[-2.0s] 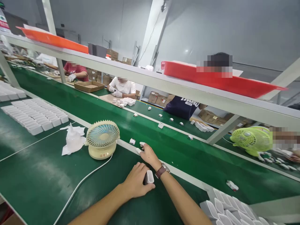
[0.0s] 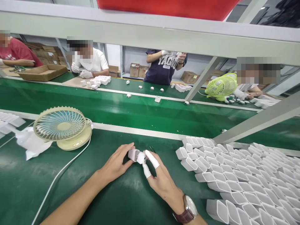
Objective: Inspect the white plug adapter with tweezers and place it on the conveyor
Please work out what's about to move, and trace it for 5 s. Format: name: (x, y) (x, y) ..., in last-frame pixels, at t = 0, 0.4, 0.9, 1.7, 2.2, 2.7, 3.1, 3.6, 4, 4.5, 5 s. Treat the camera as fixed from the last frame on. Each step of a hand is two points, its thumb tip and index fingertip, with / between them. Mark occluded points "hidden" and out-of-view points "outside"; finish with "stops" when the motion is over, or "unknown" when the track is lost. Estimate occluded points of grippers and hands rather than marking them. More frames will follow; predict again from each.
white plug adapter shell: (133, 154) (134, 156) (137, 158) (139, 161) (139, 161) (138, 164) (138, 162) (137, 160) (131, 153) (130, 151) (132, 154)
black tweezers: (153, 151) (153, 151) (153, 151) (153, 151) (153, 151) (153, 151) (153, 151) (153, 151) (153, 153) (152, 154) (158, 160)
left hand: (132, 158)/(134, 143) (133, 160)/(135, 144) (135, 163)/(137, 147) (135, 165)/(140, 163) (135, 165)/(138, 160) (138, 168)/(140, 156) (138, 164)/(138, 153) (139, 161)/(138, 152) (132, 150)/(133, 144) (134, 154)/(131, 143) (138, 159)/(133, 148)
right hand: (147, 165)/(146, 149) (147, 166)/(146, 150) (143, 166)/(142, 149) (144, 167)/(139, 159) (142, 167)/(139, 158) (142, 162)/(142, 159) (143, 161)/(138, 155) (140, 163)/(136, 156) (153, 155)/(150, 149) (156, 154)/(152, 146) (149, 160)/(146, 154)

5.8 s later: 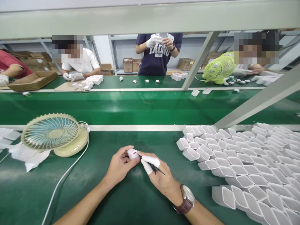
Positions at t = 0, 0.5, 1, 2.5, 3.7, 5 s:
white plug adapter shell: (133, 154) (134, 154) (136, 155) (134, 153) (130, 151) (125, 149)
black tweezers: (153, 166) (154, 159) (152, 162) (154, 169) hidden (148, 150)
left hand: (138, 157)/(134, 148) (139, 156)/(136, 148) (141, 160)/(137, 150) (139, 158)/(136, 147) (125, 156)/(134, 150) (125, 153)/(121, 150)
right hand: (145, 163)/(140, 157) (148, 158)/(145, 152) (145, 161)/(141, 155) (147, 165)/(139, 156) (156, 156)/(143, 148) (158, 153)/(151, 143)

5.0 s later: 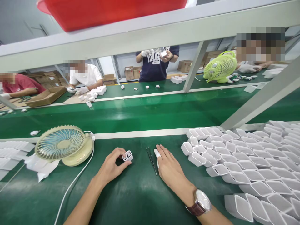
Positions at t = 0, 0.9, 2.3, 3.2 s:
white plug adapter shell: (127, 156) (128, 130) (148, 122) (148, 122)
white plug adapter shell: hidden hidden (199, 170) (131, 149)
left hand: (129, 160)/(124, 158) (129, 131)/(126, 126) (203, 182)/(193, 176) (131, 157)/(128, 139)
right hand: (162, 159)/(154, 150) (134, 195)/(132, 190) unknown

